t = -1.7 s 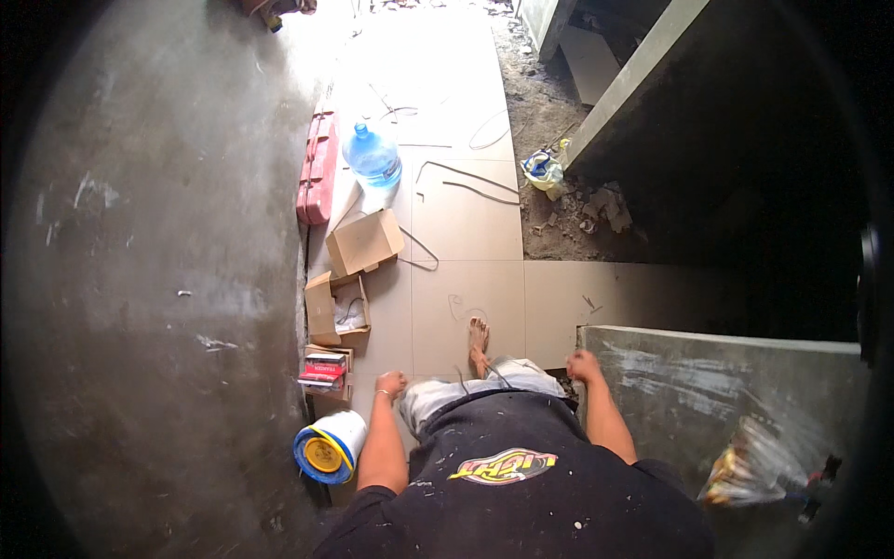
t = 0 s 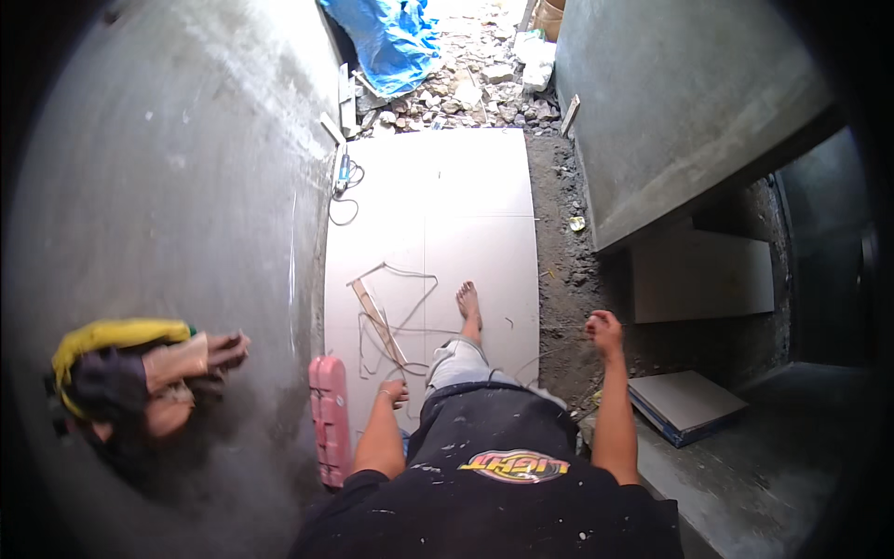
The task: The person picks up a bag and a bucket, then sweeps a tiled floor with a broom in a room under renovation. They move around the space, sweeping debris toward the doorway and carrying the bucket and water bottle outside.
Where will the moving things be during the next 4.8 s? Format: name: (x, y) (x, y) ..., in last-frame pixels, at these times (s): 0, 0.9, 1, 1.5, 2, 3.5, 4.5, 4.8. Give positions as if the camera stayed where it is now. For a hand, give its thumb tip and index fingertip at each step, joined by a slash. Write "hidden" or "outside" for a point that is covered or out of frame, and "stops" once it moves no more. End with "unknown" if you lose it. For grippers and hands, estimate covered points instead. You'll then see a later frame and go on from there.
left hand: (403, 381)/(405, 384) (404, 141)/(403, 147) (401, 129)/(402, 137) (416, 63)/(416, 67) outside outside stops
right hand: (586, 328)/(586, 328) (557, 148)/(562, 150) (553, 94)/(560, 99) (532, 81)/(541, 92) outside outside outside outside

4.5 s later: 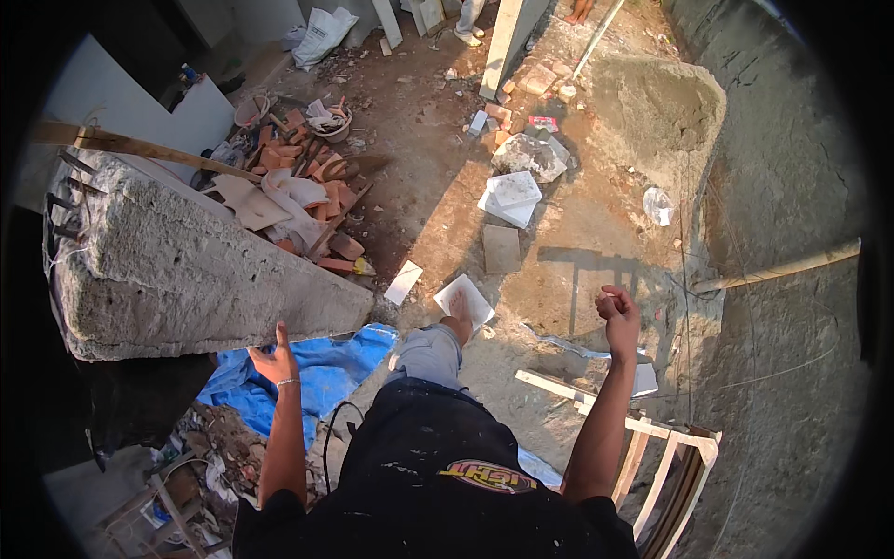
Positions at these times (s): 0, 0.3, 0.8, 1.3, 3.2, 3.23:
left hand: (280, 324)/(260, 332) (283, 338)/(263, 350) (327, 381)/(342, 380) (340, 154)/(339, 163) (191, 89)/(192, 93) (189, 92)/(191, 95)
right hand: (603, 299)/(603, 293) (552, 277)/(550, 277) (542, 177)/(538, 178) (378, 19)/(378, 19) (231, 23)/(232, 26) (227, 25)/(228, 27)

